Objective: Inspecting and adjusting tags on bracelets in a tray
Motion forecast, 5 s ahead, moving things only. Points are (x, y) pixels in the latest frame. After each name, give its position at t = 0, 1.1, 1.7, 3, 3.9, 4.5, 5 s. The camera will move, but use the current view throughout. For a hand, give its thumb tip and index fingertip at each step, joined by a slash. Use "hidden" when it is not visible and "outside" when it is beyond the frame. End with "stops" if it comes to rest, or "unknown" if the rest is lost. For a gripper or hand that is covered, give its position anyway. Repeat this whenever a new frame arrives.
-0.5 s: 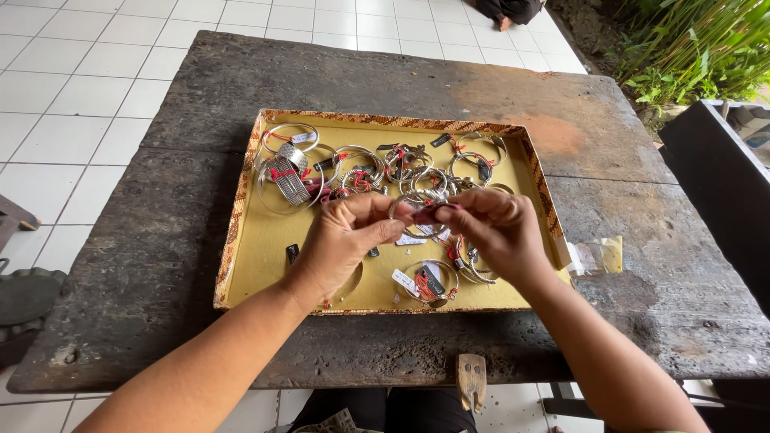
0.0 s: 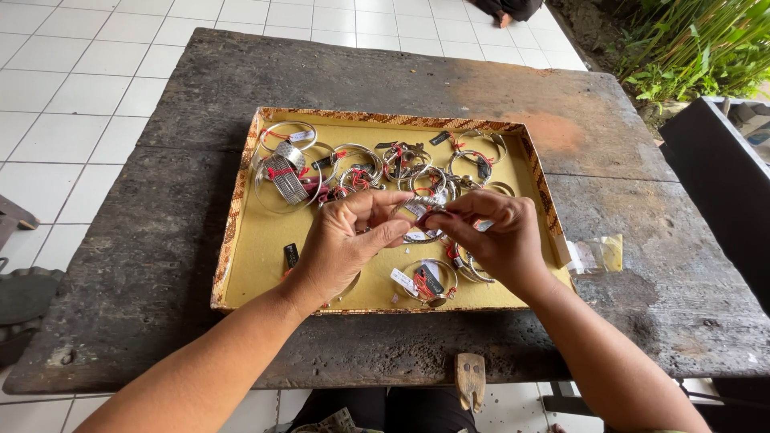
silver bracelet with tag and red string: (414, 213) (393, 226) (404, 231) (394, 239) (388, 236) (385, 244) (382, 241)
small maroon polishing cloth: (433, 219) (430, 231) (432, 239) (434, 230) (423, 233) (438, 255) (434, 252)
left hand: (412, 226)/(411, 202) (404, 222)/(406, 216) (410, 230)/(412, 232) (396, 230)/(404, 231) (403, 231)/(402, 235) (401, 246)/(400, 249) (398, 244)/(396, 247)
right hand: (432, 221)/(442, 214) (443, 214)/(422, 183) (424, 218)/(425, 238) (445, 209)/(424, 208) (418, 251)/(416, 235) (441, 244)/(430, 247) (435, 245)/(434, 242)

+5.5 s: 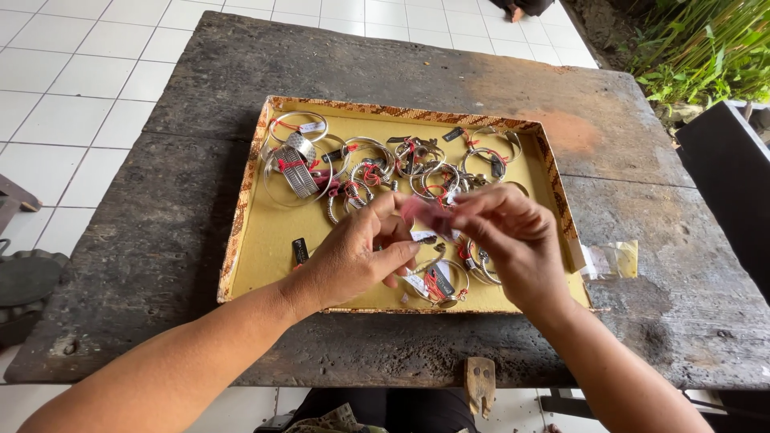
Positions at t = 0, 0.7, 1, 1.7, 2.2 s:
small maroon polishing cloth: (431, 216) (468, 207) (426, 216) (434, 238) (433, 272)
left hand: (417, 247)/(423, 223) (420, 240)/(419, 241) (419, 236)/(432, 202) (420, 231)/(418, 225) (429, 250)/(442, 263)
right hand: (455, 219)/(456, 222) (501, 182)/(502, 183) (444, 243)/(445, 242) (431, 240)/(422, 231) (431, 254)/(435, 264)

